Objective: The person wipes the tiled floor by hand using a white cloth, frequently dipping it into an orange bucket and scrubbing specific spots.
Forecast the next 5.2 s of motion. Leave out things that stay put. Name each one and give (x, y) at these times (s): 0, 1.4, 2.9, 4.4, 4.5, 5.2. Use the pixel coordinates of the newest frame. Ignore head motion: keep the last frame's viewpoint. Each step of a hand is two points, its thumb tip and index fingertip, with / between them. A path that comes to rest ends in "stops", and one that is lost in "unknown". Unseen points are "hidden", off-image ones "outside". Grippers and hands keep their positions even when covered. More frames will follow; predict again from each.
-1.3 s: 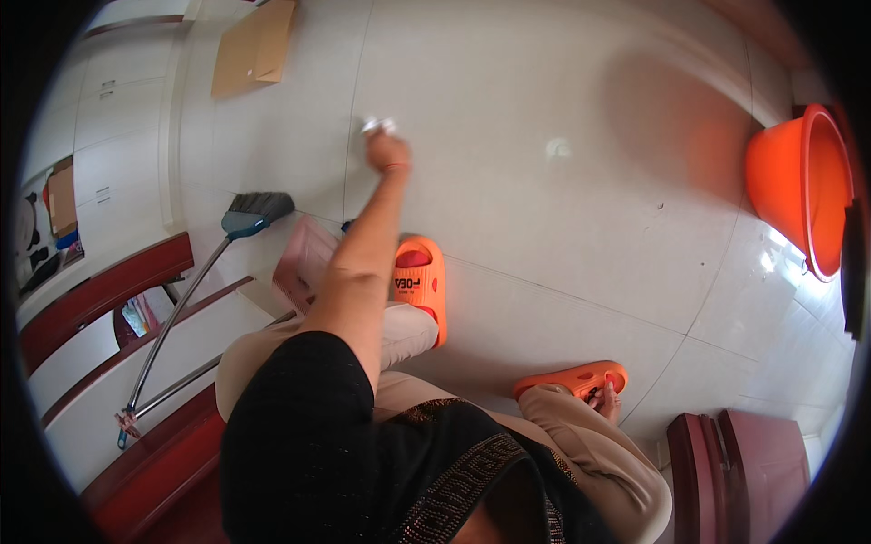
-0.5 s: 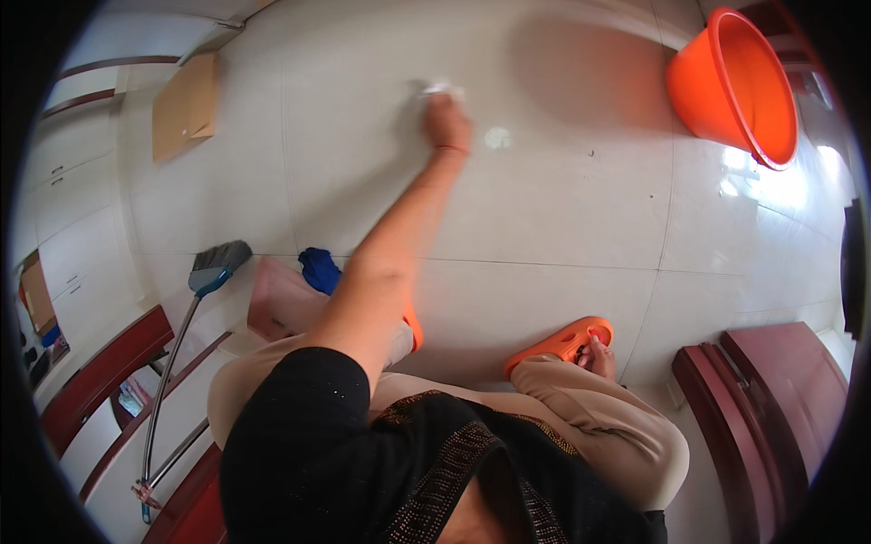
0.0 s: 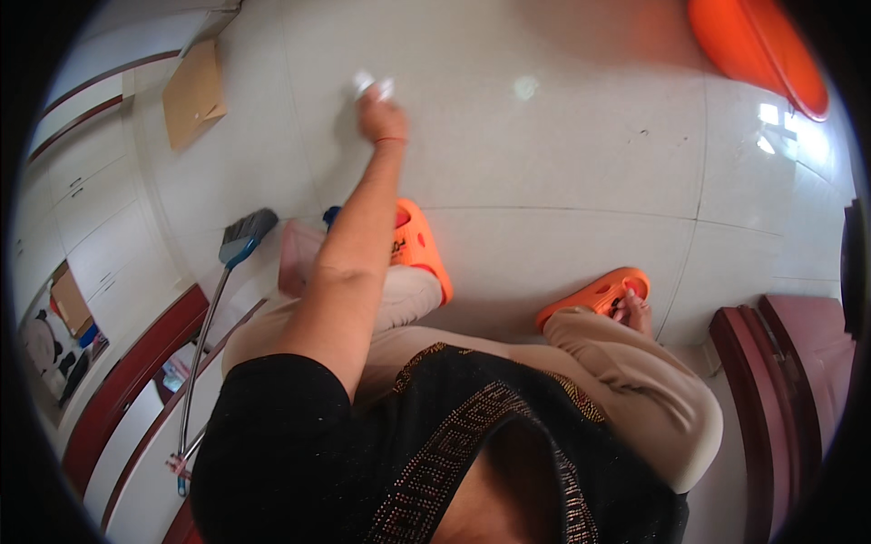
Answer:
white cloth: (372, 86) (501, 307) (672, 331) (720, 268) (716, 269) (734, 233)
orange plastic bucket: (755, 44) hidden hidden (271, 67) (272, 65) (285, 70)
left hand: (385, 99)/(380, 96) (488, 316)/(488, 313) (762, 45)/(735, 45) (236, 128)/(244, 119) (236, 126)/(244, 121) (301, 120)/(280, 95)
right hand: (631, 289)/(622, 307) (627, 288)/(616, 304) (666, 324)/(677, 331) (706, 260)/(727, 277) (714, 272)/(730, 282) (728, 247)/(734, 238)

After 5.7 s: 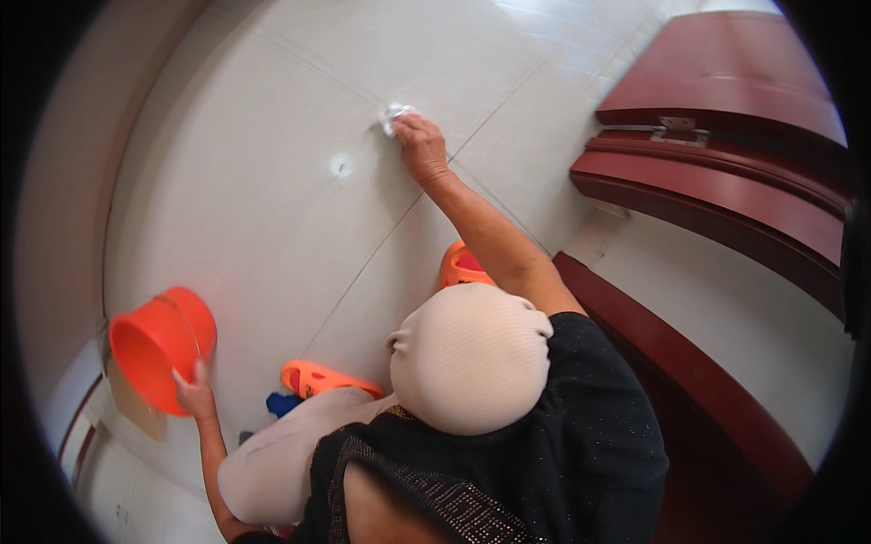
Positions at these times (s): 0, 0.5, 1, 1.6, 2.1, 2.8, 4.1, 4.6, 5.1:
white cloth: (396, 118) (563, 219) (420, 137) (379, 136) (348, 126) (358, 106) (373, 111) (502, 23) (328, 105)
left hand: (198, 359)/(175, 361) (199, 360)/(176, 359) (197, 359)/(176, 359) (201, 363)/(182, 361) (210, 374)/(190, 373) (203, 377)/(189, 373) (210, 368)/(175, 355) (208, 189)/(197, 214) (213, 189)/(196, 219)
right hand: (416, 124)/(409, 118) (564, 217)/(567, 211) (434, 144)/(433, 139) (396, 124)/(390, 125) (372, 117)/(366, 115) (378, 90)/(368, 88) (390, 108)/(376, 106) (505, 14)/(511, 13) (345, 105)/(338, 99)

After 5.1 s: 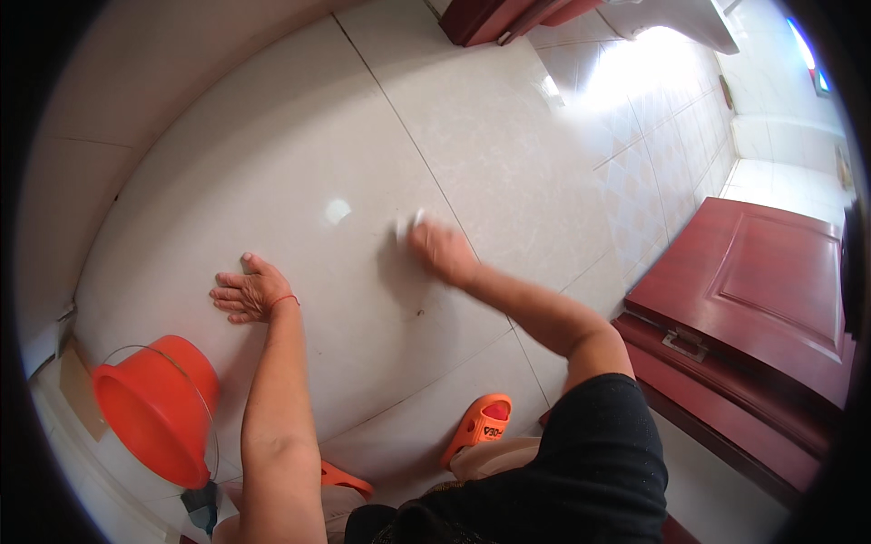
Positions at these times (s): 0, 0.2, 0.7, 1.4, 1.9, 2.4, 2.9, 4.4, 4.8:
white cloth: (408, 227) (472, 184) (415, 108) (408, 100) (355, 43) (411, 266) (317, 124) (250, 199) (143, 181)
right hand: (425, 235)/(421, 227) (478, 192)/(475, 191) (419, 111)/(417, 111) (410, 109)/(403, 109) (370, 44)/(362, 40) (432, 257)/(424, 258) (333, 139)/(322, 139) (273, 200)/(257, 208) (150, 180)/(146, 181)

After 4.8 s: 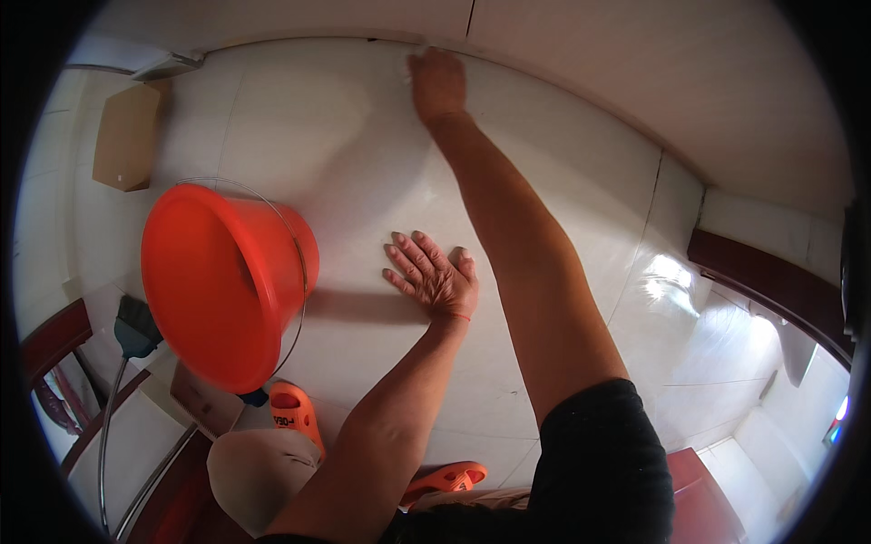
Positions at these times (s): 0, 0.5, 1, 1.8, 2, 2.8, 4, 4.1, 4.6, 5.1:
white cloth: (416, 61) (606, 140) (596, 314) (559, 271) (636, 200) (685, 232) (673, 245) (672, 241) (549, 358) (682, 327)
right hand: (425, 71)/(418, 64) (605, 155)/(605, 157) (595, 325)/(599, 321) (572, 274)/(574, 271) (634, 205)/(635, 203) (684, 238)/(683, 234) (675, 251)/(675, 246) (675, 248)/(674, 243) (561, 359)/(558, 354) (679, 334)/(677, 333)

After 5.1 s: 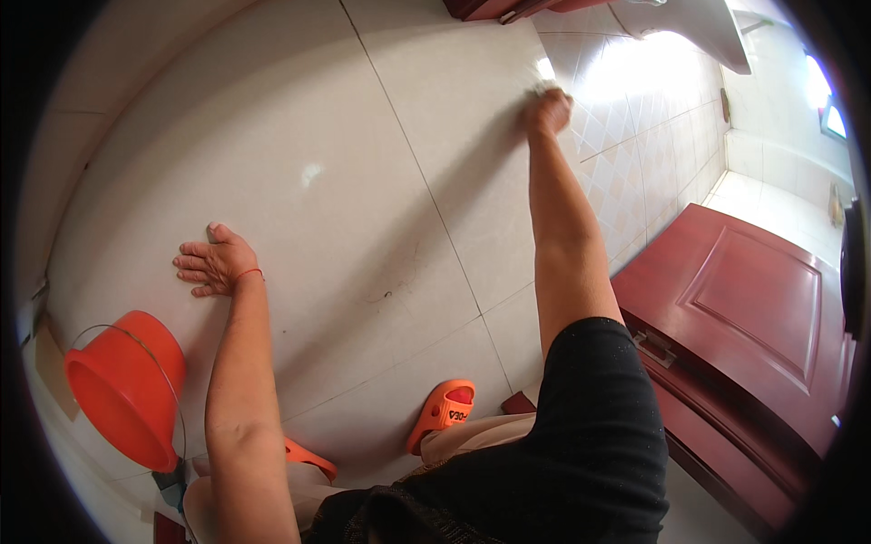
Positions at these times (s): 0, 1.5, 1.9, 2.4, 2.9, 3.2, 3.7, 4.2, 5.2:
white cloth: (543, 90) (466, 229) (352, 326) (448, 217) (349, 205) (315, 347) (320, 303) (390, 251) (369, 348)
left hand: (216, 224)/(181, 247) (240, 309)/(215, 296) (235, 311)/(211, 298) (236, 311)/(211, 299) (231, 315)/(214, 300) (223, 341)/(220, 330) (245, 349)/(240, 338) (257, 335)/(253, 323) (345, 389)/(351, 383)
right hand: (546, 98)/(544, 99) (467, 235)/(464, 231) (369, 325)/(359, 324) (452, 231)/(454, 227) (365, 209)/(359, 204) (321, 328)/(310, 336) (337, 295)/(326, 296) (401, 248)/(390, 247) (383, 352)/(382, 351)

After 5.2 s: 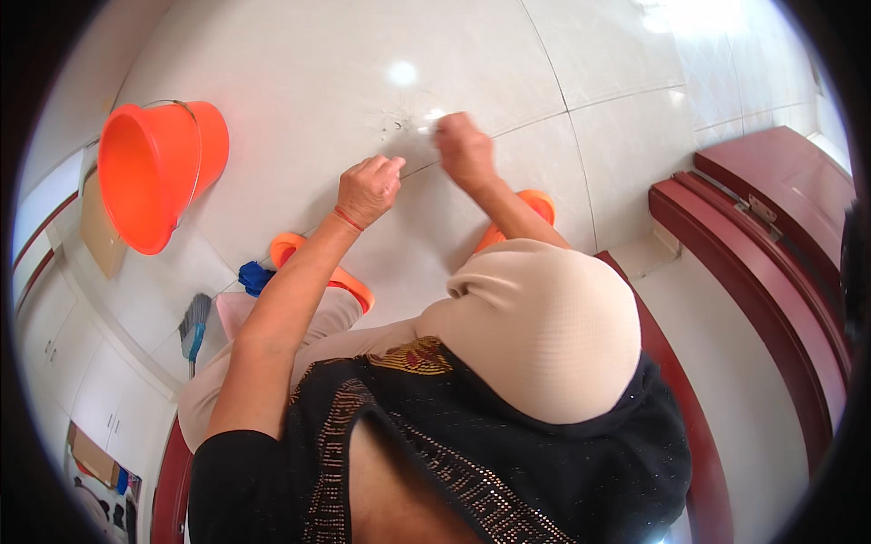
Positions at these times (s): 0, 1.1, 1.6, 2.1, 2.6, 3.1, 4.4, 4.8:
white cloth: (430, 126) (454, 61) (424, 52) (390, 77) (365, 40) (376, 45) (325, 27) hidden
left hand: (394, 173)/(401, 164) (395, 111)/(385, 101) (406, 63)/(416, 63) (388, 76)/(385, 80) (329, 62)/(321, 57) (362, 55)/(358, 49) (314, 27)/(312, 30) (302, 41)/(305, 39)
right hand: (446, 134)/(445, 130) (457, 70)/(453, 64) (437, 52)/(438, 51) (392, 80)/(393, 80) (423, 10)/outside (397, 39)/(394, 37) (333, 13)/(315, 8) (315, 32)/(317, 30)

